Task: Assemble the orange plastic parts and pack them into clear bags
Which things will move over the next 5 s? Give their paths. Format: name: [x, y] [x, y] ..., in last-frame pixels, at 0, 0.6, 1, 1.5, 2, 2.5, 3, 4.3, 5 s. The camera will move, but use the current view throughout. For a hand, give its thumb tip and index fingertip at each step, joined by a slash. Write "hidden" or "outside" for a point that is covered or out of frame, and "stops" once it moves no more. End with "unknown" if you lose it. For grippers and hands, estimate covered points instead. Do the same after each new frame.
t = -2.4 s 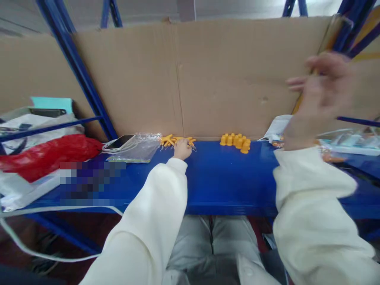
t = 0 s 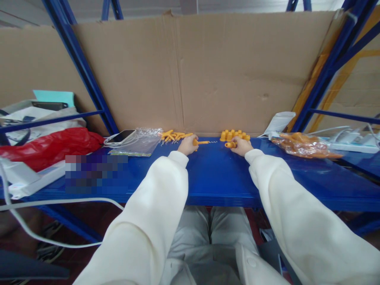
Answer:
orange flared plastic sleeve: [230, 145] [224, 143] [224, 142] [225, 142] [223, 140] [220, 141] stops
right hand: [231, 148]/[229, 143] [222, 146]/[222, 141] [221, 145]/[222, 139] [223, 145]/[224, 138] [219, 142]/[220, 137] [217, 143]/[218, 139] [218, 142]/[218, 136] [214, 139]/[215, 138] [218, 135]/[220, 147]

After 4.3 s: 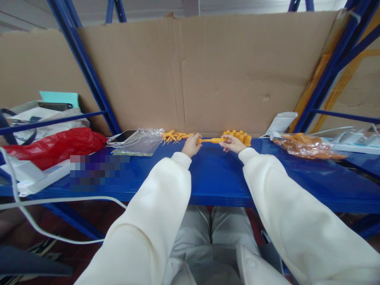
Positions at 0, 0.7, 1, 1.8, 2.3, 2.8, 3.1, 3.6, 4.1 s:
right hand: [215, 140]/[217, 139] [219, 135]/[221, 147] [220, 136]/[221, 146] [217, 136]/[222, 144] [219, 134]/[221, 144] [218, 140]/[219, 140] [218, 137]/[222, 144] [219, 134]/[225, 144] [215, 142]/[220, 139]

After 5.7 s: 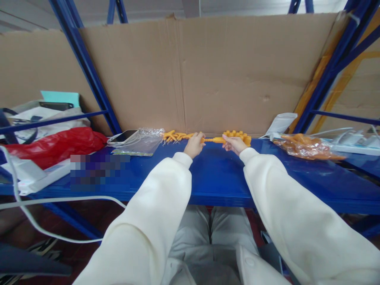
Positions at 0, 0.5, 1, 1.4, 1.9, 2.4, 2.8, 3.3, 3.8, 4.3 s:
orange T-handle corkscrew: [207, 140] [206, 140] [205, 141] [205, 140] [206, 140] [206, 140] [206, 142] [206, 140] [211, 139] [216, 141]
right hand: [218, 134]/[222, 143] [218, 135]/[220, 141] [216, 142]/[219, 139] [216, 139]/[221, 144] [218, 136]/[222, 143] [220, 136]/[222, 143] [219, 136]/[222, 144] [220, 134]/[224, 144] [223, 135]/[225, 141] [220, 149]/[225, 145]

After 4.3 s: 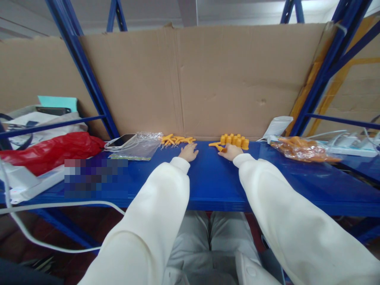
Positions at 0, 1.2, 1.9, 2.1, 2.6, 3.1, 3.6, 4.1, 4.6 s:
orange flared plastic sleeve: [246, 144] [246, 144] [246, 144] [245, 144] [244, 144] [242, 144] [241, 145] [242, 141] [236, 142]
right hand: [218, 152]/[223, 148] [217, 151]/[221, 151] [218, 148]/[221, 148] [229, 140]/[230, 137] [237, 146]/[237, 141] [243, 144]/[242, 141] [244, 144]/[242, 142] [243, 140]/[241, 138] unknown

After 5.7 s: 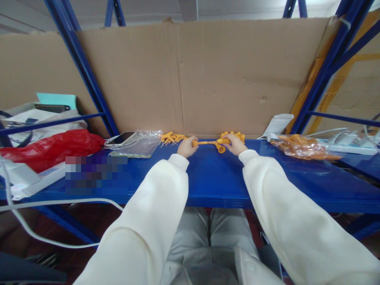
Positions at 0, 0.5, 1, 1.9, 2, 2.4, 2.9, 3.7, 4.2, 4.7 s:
orange T-handle corkscrew: [200, 143] [202, 143] [203, 142] [204, 142] [204, 142] [204, 141] [205, 142] [205, 142] [209, 143] [211, 142]
left hand: [196, 147]/[198, 141] [198, 146]/[199, 141] [200, 146]/[201, 140] [200, 148]/[202, 141] [201, 148]/[202, 141] [201, 147]/[202, 140] [202, 148]/[203, 140] [203, 148]/[203, 141] [208, 149]/[208, 143] [207, 148]/[209, 142]
right hand: [224, 144]/[218, 139] [219, 144]/[215, 135] [217, 137]/[217, 141] [217, 137]/[219, 147] [217, 136]/[219, 146] [215, 140]/[218, 143] [216, 135]/[224, 144] [217, 137]/[221, 144] [223, 133]/[222, 140] [220, 133]/[216, 140]

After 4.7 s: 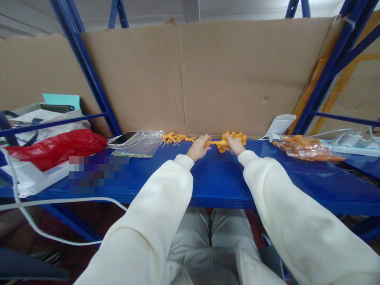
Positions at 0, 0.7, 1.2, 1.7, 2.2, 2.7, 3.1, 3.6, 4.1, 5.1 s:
orange T-handle corkscrew: [213, 142] [206, 142] [207, 143] [205, 142] [205, 142] [206, 142] [206, 143] [204, 142] [206, 142] [212, 141]
orange flared plastic sleeve: [224, 142] [219, 141] [219, 142] [218, 141] [218, 141] [218, 142] [218, 143] [216, 145] [211, 149] [215, 148]
left hand: [209, 148]/[211, 142] [205, 149]/[205, 142] [204, 149]/[205, 142] [203, 149]/[203, 142] [204, 148]/[204, 142] [203, 148]/[204, 142] [203, 149]/[204, 142] [199, 146]/[202, 141] [201, 143]/[208, 141] [191, 144]/[199, 141]
right hand: [221, 133]/[218, 141] [218, 141]/[220, 140] [219, 136]/[222, 146] [217, 140]/[218, 139] [218, 142]/[219, 139] [218, 137]/[218, 144] [217, 138]/[219, 146] [216, 138]/[218, 148] [223, 140]/[224, 146] [242, 141]/[243, 135]

